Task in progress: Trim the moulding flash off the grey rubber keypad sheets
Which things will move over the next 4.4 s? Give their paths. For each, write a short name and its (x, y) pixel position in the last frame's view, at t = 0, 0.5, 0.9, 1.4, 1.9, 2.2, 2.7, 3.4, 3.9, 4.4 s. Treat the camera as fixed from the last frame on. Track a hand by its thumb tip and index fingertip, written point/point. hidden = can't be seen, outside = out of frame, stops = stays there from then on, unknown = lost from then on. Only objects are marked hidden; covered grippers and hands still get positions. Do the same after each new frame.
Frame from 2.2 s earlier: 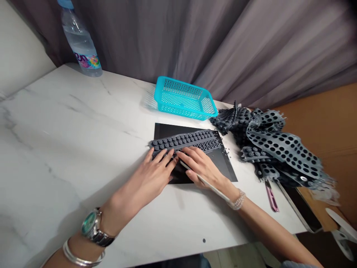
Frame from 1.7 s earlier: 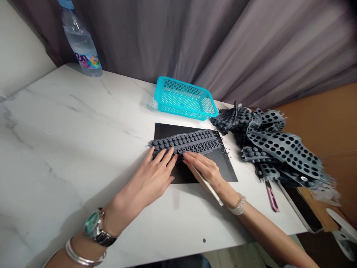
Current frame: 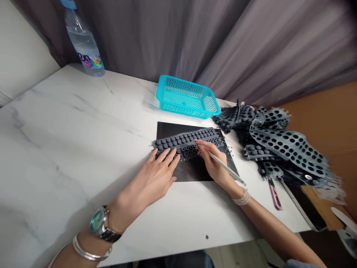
white craft knife: (221, 164) (205, 179) (200, 180) (210, 184) (207, 184) (204, 180) (200, 181) (205, 179) (202, 180) (231, 148)
left hand: (174, 173)/(181, 155) (174, 172)/(179, 155) (176, 171)/(179, 153) (177, 160)/(181, 155) (179, 159)/(178, 151) (175, 167)/(178, 153) stops
right hand: (200, 149)/(196, 143) (187, 166)/(180, 160) (186, 164)/(181, 161) (189, 169)/(185, 164) (188, 166)/(183, 163) (185, 163)/(180, 161) (183, 163)/(178, 162) (186, 161)/(180, 159) (186, 161)/(178, 160) (208, 139)/(206, 142)

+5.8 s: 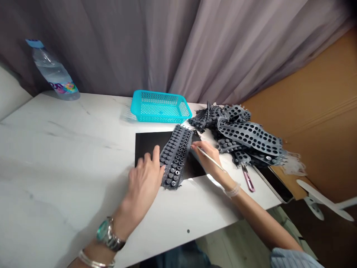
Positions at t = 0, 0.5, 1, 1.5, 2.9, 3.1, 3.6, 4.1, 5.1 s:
white craft knife: (210, 158) (195, 197) (194, 198) (193, 198) (193, 197) (195, 197) (194, 196) (195, 194) (198, 201)
left hand: (164, 165)/(163, 153) (172, 181)/(174, 167) (172, 181)/(175, 166) unknown
right hand: (194, 147)/(193, 148) (181, 178)/(175, 175) (182, 179)/(176, 176) (181, 178)/(175, 174) (180, 176)/(174, 175) (182, 177)/(176, 176) (182, 177)/(176, 176) (183, 170)/(179, 170) (181, 181)/(176, 179)

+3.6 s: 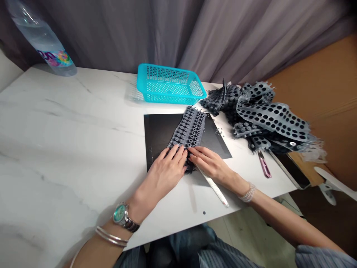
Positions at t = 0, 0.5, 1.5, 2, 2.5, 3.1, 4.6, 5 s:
white craft knife: (210, 181) (211, 178) (215, 185) (210, 185) (252, 146) (209, 178) (230, 151) (216, 176)
left hand: (185, 165)/(188, 150) (185, 164)/(187, 150) (179, 167)/(186, 157) (179, 167)/(186, 157) (177, 165)/(186, 156) (170, 170)/(176, 152) (164, 162)/(170, 154) (166, 147)/(162, 146)
right hand: (196, 161)/(189, 160) (198, 155)/(192, 154) (194, 165)/(189, 163) (194, 164)/(189, 163) (227, 134)/(225, 137) (186, 161)/(181, 158) (204, 141)/(203, 141) (190, 158)/(187, 158)

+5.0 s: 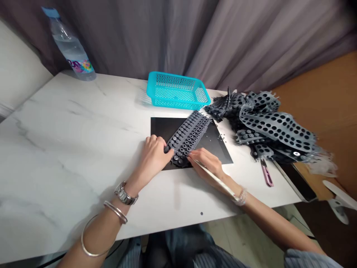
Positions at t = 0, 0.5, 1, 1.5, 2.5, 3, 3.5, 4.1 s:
grey rubber keypad sheet: (189, 136) (190, 137) (193, 139) (192, 144) (178, 132) (170, 133) stops
white craft knife: (215, 178) (219, 185) (237, 133) (196, 107) (245, 140) (228, 145) (216, 152) (214, 152)
left hand: (170, 148)/(166, 147) (180, 153)/(177, 141) (188, 152)/(183, 147) (214, 163)/(207, 153) (218, 152)/(215, 148) (194, 151)/(196, 139) (200, 151)/(199, 137) (199, 151)/(199, 137)
right hand: (192, 159)/(188, 159) (197, 163)/(195, 162) (215, 125)/(216, 129) (176, 108)/(178, 112) (228, 131)/(225, 135) (214, 133)/(212, 134) (202, 141)/(199, 140) (203, 141)/(198, 140)

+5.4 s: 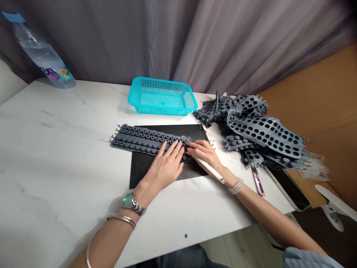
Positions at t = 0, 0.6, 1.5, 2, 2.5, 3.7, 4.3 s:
white craft knife: (206, 165) (212, 146) (226, 152) (207, 171) (204, 169) (222, 157) (210, 168)
right hand: (190, 154)/(185, 152) (202, 140)/(198, 140) (208, 144)/(207, 141) (192, 156)/(189, 156) (192, 155)/(188, 155) (210, 145)/(210, 144) (196, 153)/(192, 151)

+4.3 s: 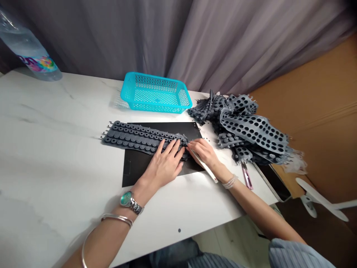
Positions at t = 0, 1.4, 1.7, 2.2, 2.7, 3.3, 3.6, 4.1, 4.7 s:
grey rubber keypad sheet: (145, 139) (146, 139) (146, 139) (146, 140) (146, 139) (146, 140) (147, 140) (148, 141) (153, 142)
white craft knife: (203, 165) (219, 150) (208, 166) (204, 168) (205, 169) (203, 169) (232, 148) (234, 152) (207, 141)
left hand: (183, 161)/(185, 147) (182, 161)/(185, 147) (181, 161)/(185, 148) (182, 161)/(185, 148) (181, 162)/(185, 148) (181, 162)/(185, 148) (181, 161)/(185, 148) (142, 134)/(141, 122) (118, 130)/(115, 129)
right hand: (190, 150)/(186, 148) (204, 139)/(204, 139) (192, 152)/(189, 151) (190, 154)/(185, 152) (191, 156)/(186, 153) (190, 154)/(184, 154) (217, 136)/(214, 138) (215, 140)/(215, 145) (189, 138)/(190, 143)

